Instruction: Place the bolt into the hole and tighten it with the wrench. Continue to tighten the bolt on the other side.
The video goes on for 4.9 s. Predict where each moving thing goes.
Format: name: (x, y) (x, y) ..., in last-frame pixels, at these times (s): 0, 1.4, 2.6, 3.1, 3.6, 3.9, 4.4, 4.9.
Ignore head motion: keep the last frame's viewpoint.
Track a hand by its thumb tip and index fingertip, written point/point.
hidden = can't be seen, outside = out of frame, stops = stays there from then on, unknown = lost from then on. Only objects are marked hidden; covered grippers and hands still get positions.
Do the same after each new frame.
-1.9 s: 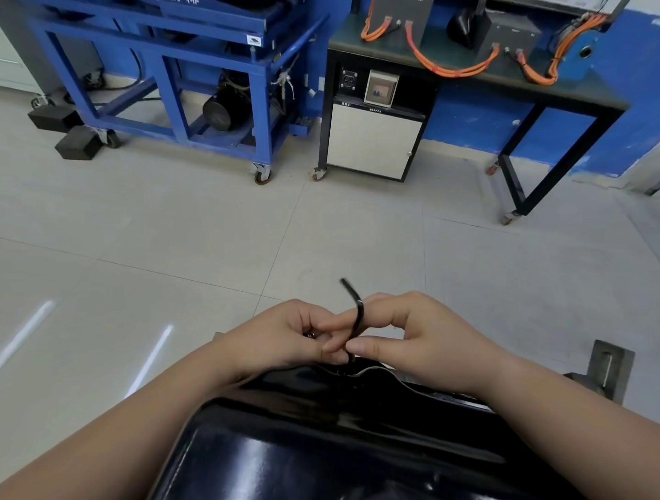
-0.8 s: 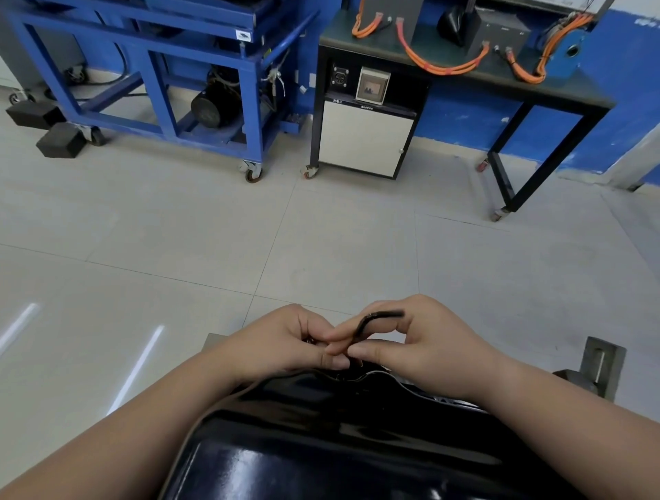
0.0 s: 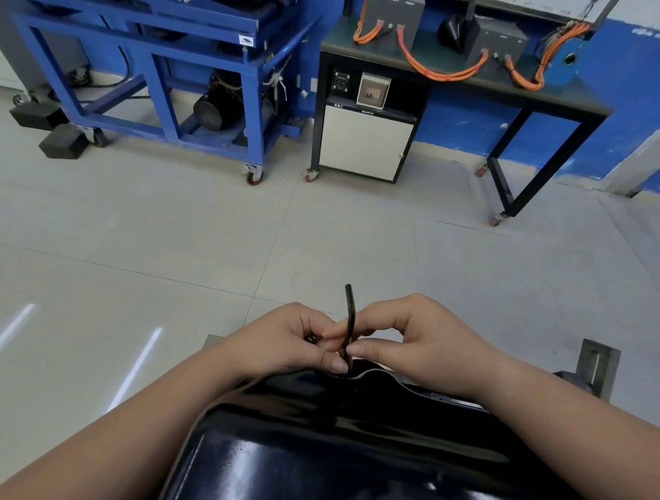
black L-shaped hex wrench: (351, 322) (627, 496) outside outside outside outside outside outside
small silver bolt: hidden hidden hidden hidden (526, 373) (533, 385) (591, 384) (546, 397)
left hand: (350, 374)/(317, 364) (390, 391)/(380, 413) (355, 349)/(424, 358) (529, 362)/(582, 350) (549, 373)/(565, 364) (554, 387)/(565, 374) (587, 409)/(611, 398) (532, 396)/(559, 399)
right hand: (341, 347)/(321, 335) outside/(552, 477) outside outside outside outside outside outside

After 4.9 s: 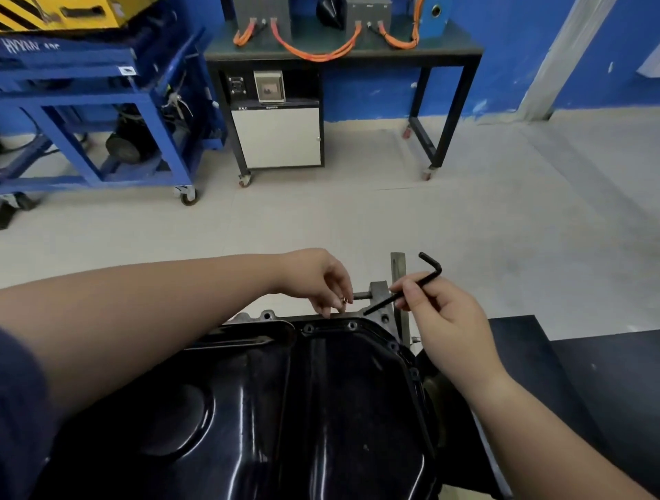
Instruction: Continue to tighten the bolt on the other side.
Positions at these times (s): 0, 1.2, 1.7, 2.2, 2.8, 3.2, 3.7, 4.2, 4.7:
black L-shaped hex wrench: (406, 291) (395, 288) (381, 284) (369, 281) (366, 279) (366, 278) (358, 285) stops
small silver bolt: (342, 304) (356, 316) (357, 318) (353, 324) (353, 327) (352, 330) (349, 330) stops
left hand: (335, 307)/(349, 303) (354, 325)/(358, 316) (357, 326)/(358, 322) (348, 321)/(358, 315) (353, 322)/(362, 322) (355, 326)/(357, 326) (355, 324)/(351, 320) (356, 325)/(355, 326) (356, 325)/(352, 332)
right hand: (404, 280)/(389, 291) (389, 279)/(379, 288) (373, 280)/(367, 289) (363, 276)/(354, 288) (356, 280)/(353, 293) (351, 285)/(365, 301) (360, 291)/(343, 291) (354, 291)/(339, 287) (355, 291)/(340, 292)

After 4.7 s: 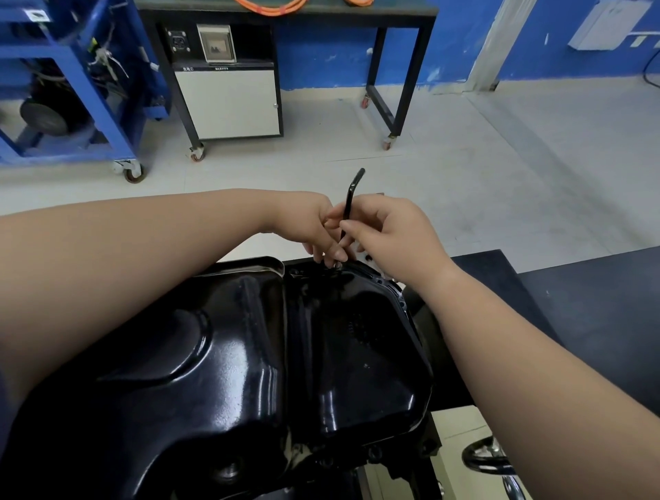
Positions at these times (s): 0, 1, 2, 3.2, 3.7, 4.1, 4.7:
black L-shaped hex wrench: (348, 211) (353, 217) (342, 221) (352, 226) (343, 223) stops
right hand: (343, 222)/(329, 220) (340, 229)/(330, 211) (328, 231)/(330, 227) (326, 239)/(334, 243) (337, 235)/(331, 229) (337, 234)/(325, 222) (347, 229)/(329, 216)

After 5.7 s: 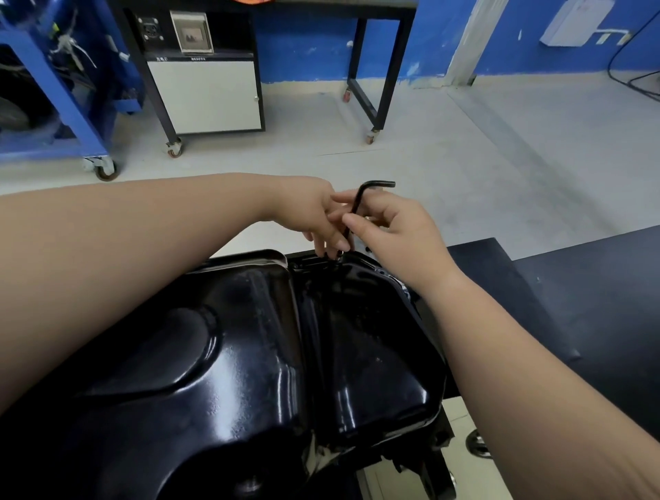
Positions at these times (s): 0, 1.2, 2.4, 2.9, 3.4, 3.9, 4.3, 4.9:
right hand: (343, 215)/(329, 209) (351, 222)/(338, 207) (337, 222)/(347, 230) (340, 223)/(335, 221) (345, 225)/(331, 210) (341, 222)/(337, 209) (338, 222)/(338, 220) (359, 193)/(342, 157)

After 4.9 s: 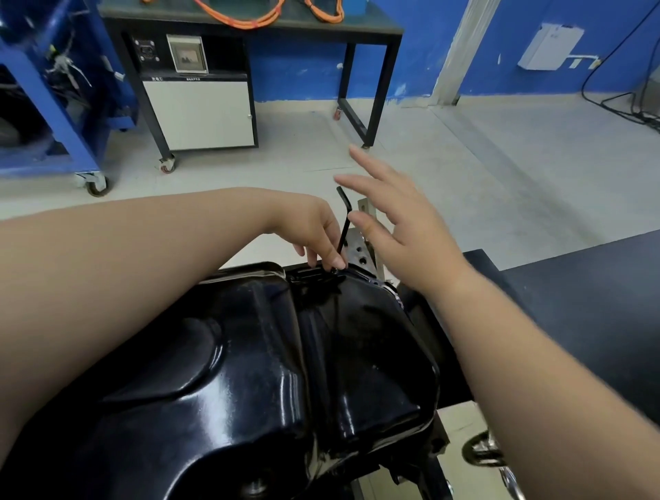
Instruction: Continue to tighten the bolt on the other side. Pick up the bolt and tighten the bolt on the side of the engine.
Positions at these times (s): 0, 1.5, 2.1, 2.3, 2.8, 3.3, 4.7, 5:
black L-shaped hex wrench: (345, 225) (358, 226) outside outside outside outside outside outside
left hand: (343, 269)/(340, 269) (353, 253)/(343, 257) outside outside outside outside outside outside
right hand: (352, 209)/(337, 175) (361, 200)/(356, 198) outside outside outside outside outside outside

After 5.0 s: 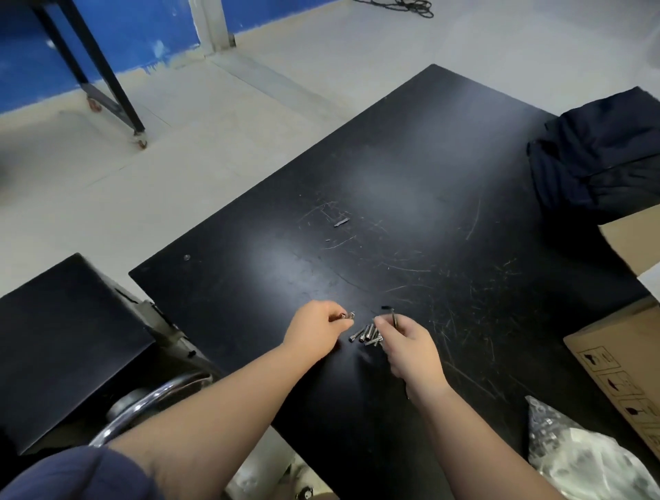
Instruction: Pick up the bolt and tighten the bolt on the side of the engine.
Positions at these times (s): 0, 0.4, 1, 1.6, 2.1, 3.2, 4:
black L-shaped hex wrench: (397, 335) (219, 343) outside outside outside outside outside
small silver bolt: (348, 315) (197, 370) outside outside outside outside outside
left hand: (350, 320)/(349, 326) (203, 377)/(204, 379) outside outside outside outside outside
right hand: (377, 317)/(372, 327) (195, 366)/(200, 368) outside outside outside outside outside

